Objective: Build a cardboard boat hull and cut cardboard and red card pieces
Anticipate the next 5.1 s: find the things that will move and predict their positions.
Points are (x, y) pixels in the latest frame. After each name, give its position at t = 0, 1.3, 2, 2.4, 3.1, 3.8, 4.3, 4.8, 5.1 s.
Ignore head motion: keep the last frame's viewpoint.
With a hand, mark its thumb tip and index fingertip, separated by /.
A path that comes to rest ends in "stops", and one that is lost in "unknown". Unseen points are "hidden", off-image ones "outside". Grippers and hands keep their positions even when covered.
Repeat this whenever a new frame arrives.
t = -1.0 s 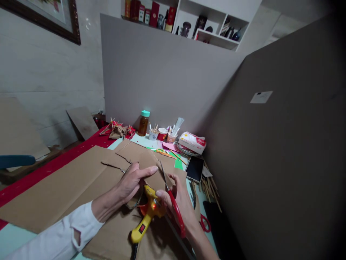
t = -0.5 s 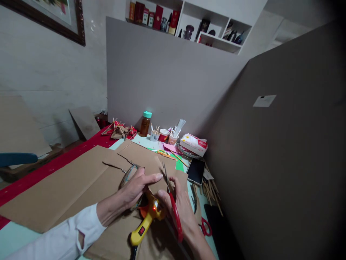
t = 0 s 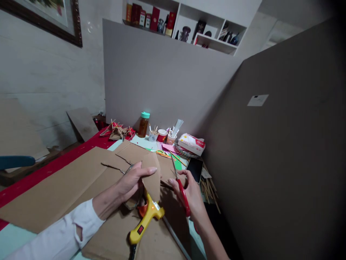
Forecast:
red-handled scissors: (181, 187) (168, 198) (167, 199) (170, 201) (172, 201) (172, 201) (173, 198) (181, 191) (168, 199)
leaf-shaped cardboard piece: (152, 177) (150, 183) (148, 184) (153, 187) (154, 194) (155, 201) (155, 204) (149, 181) (149, 180)
left hand: (160, 170)/(157, 167) (157, 173)/(161, 164) (157, 172)/(160, 164) (160, 177)/(163, 171) (162, 183)/(167, 174) (167, 189)/(172, 179) (168, 191)/(174, 180) (156, 171)/(156, 165) (156, 169)/(154, 163)
right hand: (170, 178)/(178, 174) (151, 198)/(155, 197) (153, 192)/(158, 206) (154, 191)/(164, 205) (155, 191)/(170, 206) (155, 190)/(168, 203) (159, 186)/(170, 203) (167, 182)/(170, 180) (152, 197)/(157, 196)

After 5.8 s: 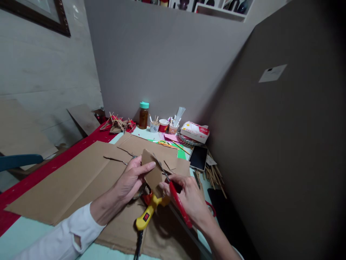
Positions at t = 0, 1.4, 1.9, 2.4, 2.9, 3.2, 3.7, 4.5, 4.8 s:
red-handled scissors: (173, 191) (184, 173) (182, 175) (175, 180) (163, 194) (164, 192) (165, 192) (167, 193) (169, 191)
leaf-shaped cardboard piece: (152, 174) (156, 185) (158, 182) (149, 164) (145, 160) (146, 160) (146, 162) (150, 165) (151, 166)
left hand: (158, 163)/(157, 158) (166, 172)/(167, 163) (169, 181)/(172, 176) (156, 161)/(155, 153) (154, 157)/(147, 154) (155, 158)/(149, 155) (157, 161)/(150, 157) (161, 166)/(158, 158) (161, 166)/(157, 159)
right hand: (158, 184)/(167, 196) (170, 172)/(171, 166) (165, 179)/(171, 168) (165, 174)/(166, 168) (153, 188)/(155, 183) (155, 185)/(154, 183) (157, 184)/(158, 192) (153, 185)/(157, 189) (155, 184)/(168, 195)

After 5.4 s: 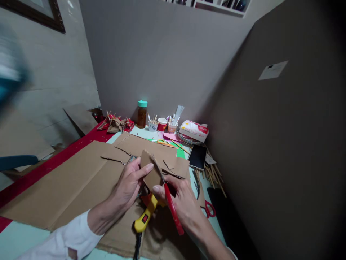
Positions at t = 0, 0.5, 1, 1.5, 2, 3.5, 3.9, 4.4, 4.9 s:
red-handled scissors: (168, 194) (168, 195) (170, 194) (171, 192) (170, 192) (183, 179) stops
leaf-shaped cardboard piece: (151, 170) (152, 176) (154, 175) (155, 182) (154, 185) (124, 143) (117, 145) (114, 143) (114, 145)
white and teal model boat: (10, 69) (10, 69) (10, 69) (10, 69) (10, 69) (147, 132) (141, 126) (143, 133) (142, 142)
left hand: (157, 164)/(156, 158) (157, 166)/(159, 160) (160, 169)/(163, 161) (163, 172)/(167, 164) (163, 172)/(167, 163) (140, 130)/(138, 129) (132, 129)/(131, 127) (132, 130)/(132, 127) (133, 135)/(137, 130)
right hand: (153, 185)/(164, 197) (153, 187)/(164, 196) (155, 185)/(165, 194) (154, 183)/(159, 187) (155, 183)/(164, 194) (176, 165)/(177, 165) (175, 166)/(175, 168) stops

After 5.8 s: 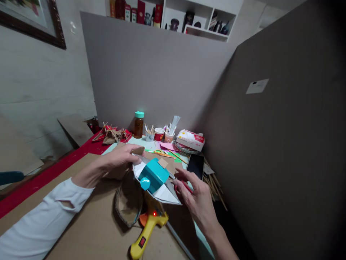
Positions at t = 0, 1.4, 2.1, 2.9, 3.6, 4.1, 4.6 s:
leaf-shaped cardboard piece: (125, 165) (133, 172) (112, 160) (103, 161) (158, 188) (161, 179) (169, 172)
white and teal model boat: (155, 178) (164, 183) (137, 151) (133, 152) (133, 152) (133, 152) hidden
left hand: (141, 162)/(145, 158) (152, 170)/(153, 165) (126, 142)/(127, 144) (115, 133)/(115, 136) (166, 159)/(166, 166) (151, 152)/(156, 154) unknown
right hand: (178, 180)/(174, 171) (178, 183)/(172, 173) (182, 178)/(179, 171) (182, 179)/(176, 175) (157, 203)/(158, 203) (162, 193)/(168, 205) (170, 182)/(177, 196)

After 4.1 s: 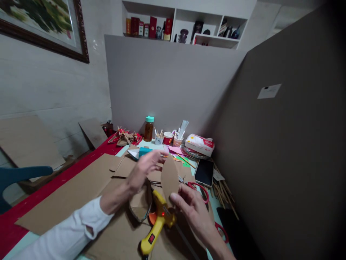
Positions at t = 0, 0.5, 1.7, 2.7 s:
leaf-shaped cardboard piece: (170, 180) (177, 174) hidden (188, 184)
white and teal model boat: (143, 152) hidden (162, 159) (174, 166)
right hand: (171, 193)/(176, 205) (178, 183)/(185, 198) unknown

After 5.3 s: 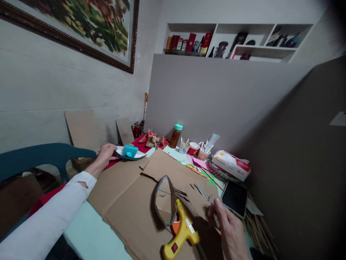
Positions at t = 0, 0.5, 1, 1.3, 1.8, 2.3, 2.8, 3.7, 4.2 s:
leaf-shaped cardboard piece: (214, 204) (214, 202) (214, 201) (213, 201) (212, 200) (211, 200) (198, 192) (178, 202) (175, 200)
white and teal model boat: (130, 152) (125, 147) (125, 147) (125, 147) (125, 147) (117, 151) hidden hidden hidden
right hand: (217, 198)/(213, 219) (212, 200)/(210, 220) (212, 199)/(208, 217) (210, 199)/(206, 217) (208, 200)/(206, 220) (207, 200)/(205, 219) (202, 204)/(203, 190) (180, 212)/(186, 205) (180, 213)/(181, 210)

